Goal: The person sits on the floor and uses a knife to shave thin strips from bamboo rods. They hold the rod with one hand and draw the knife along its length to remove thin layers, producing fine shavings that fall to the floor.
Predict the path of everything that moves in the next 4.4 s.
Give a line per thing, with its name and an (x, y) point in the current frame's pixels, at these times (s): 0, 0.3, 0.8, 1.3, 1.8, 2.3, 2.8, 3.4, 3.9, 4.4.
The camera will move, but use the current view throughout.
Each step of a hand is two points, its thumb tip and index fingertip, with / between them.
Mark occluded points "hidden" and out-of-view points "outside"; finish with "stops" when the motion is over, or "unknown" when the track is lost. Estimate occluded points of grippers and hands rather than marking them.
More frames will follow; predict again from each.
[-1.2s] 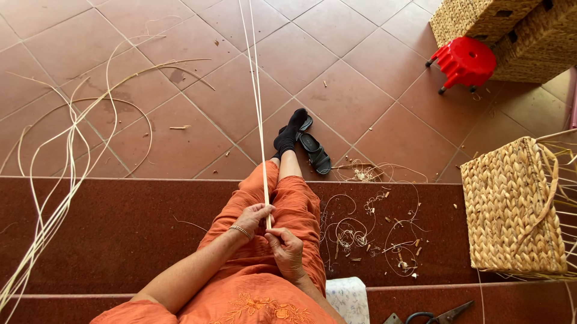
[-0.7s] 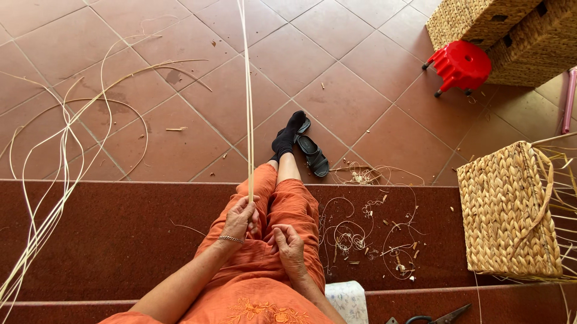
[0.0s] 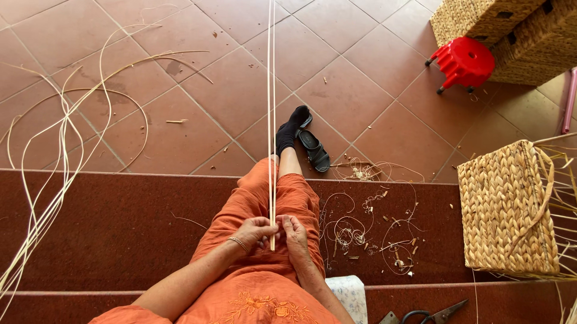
long pale bamboo strip: (269, 124) (268, 127) (221, 128) (193, 157) (210, 199) stops
long pale bamboo strip: (274, 124) (273, 127) (279, 135) (272, 139) (215, 165) (219, 219) (239, 224) (231, 222) (226, 212) (224, 207)
broad steel knife with wooden handle: (389, 319) (389, 319) (389, 319) (389, 319) (389, 319) (389, 319) (389, 319) outside (366, 250) (360, 224)
left hand: (277, 225)/(275, 227) (281, 233)/(276, 239) (222, 211)/(225, 213) (189, 241)/(187, 246) (227, 230)/(224, 210) (264, 241)/(261, 241) (275, 243)/(272, 244) (296, 246)/(295, 245) (307, 248)/(307, 242) (304, 245)/(298, 243)
right hand: (283, 212)/(275, 214) (278, 214)/(273, 219) (291, 210)/(284, 208) (283, 217)/(276, 213) (263, 243)/(261, 236) (347, 277)/(347, 271) outside outside (374, 294)/(357, 280) (370, 291)/(344, 265)

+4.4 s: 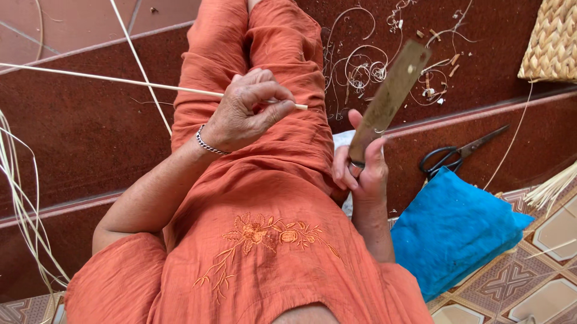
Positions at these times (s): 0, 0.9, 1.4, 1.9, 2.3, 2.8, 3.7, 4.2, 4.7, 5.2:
long pale bamboo strip: (153, 86) (147, 86) (147, 85) (145, 87) (142, 88) (136, 90) (125, 107) (130, 108) (135, 118) (96, 115)
broad steel knife with wooden handle: (376, 119) (331, 103) (331, 107) (323, 106) (314, 101) (311, 104) (271, 131) (273, 157) (261, 155) (239, 199)
left hand: (293, 109)/(285, 107) (292, 103)/(283, 104) (292, 106)/(282, 107) (289, 106)/(279, 107) (289, 107)/(280, 108) (290, 112)/(276, 109) (284, 122)/(270, 118) (267, 125)/(261, 122) (281, 129)/(264, 129) (288, 113)/(273, 110)
right hand: (387, 144)/(353, 117) (348, 121)/(299, 95) (345, 123)/(298, 97) (344, 123)/(296, 98) (338, 122)/(289, 101) (337, 127)/(291, 103) (329, 121)/(285, 130) (343, 130)/(275, 121) (333, 128)/(283, 126) (330, 119)/(306, 161)

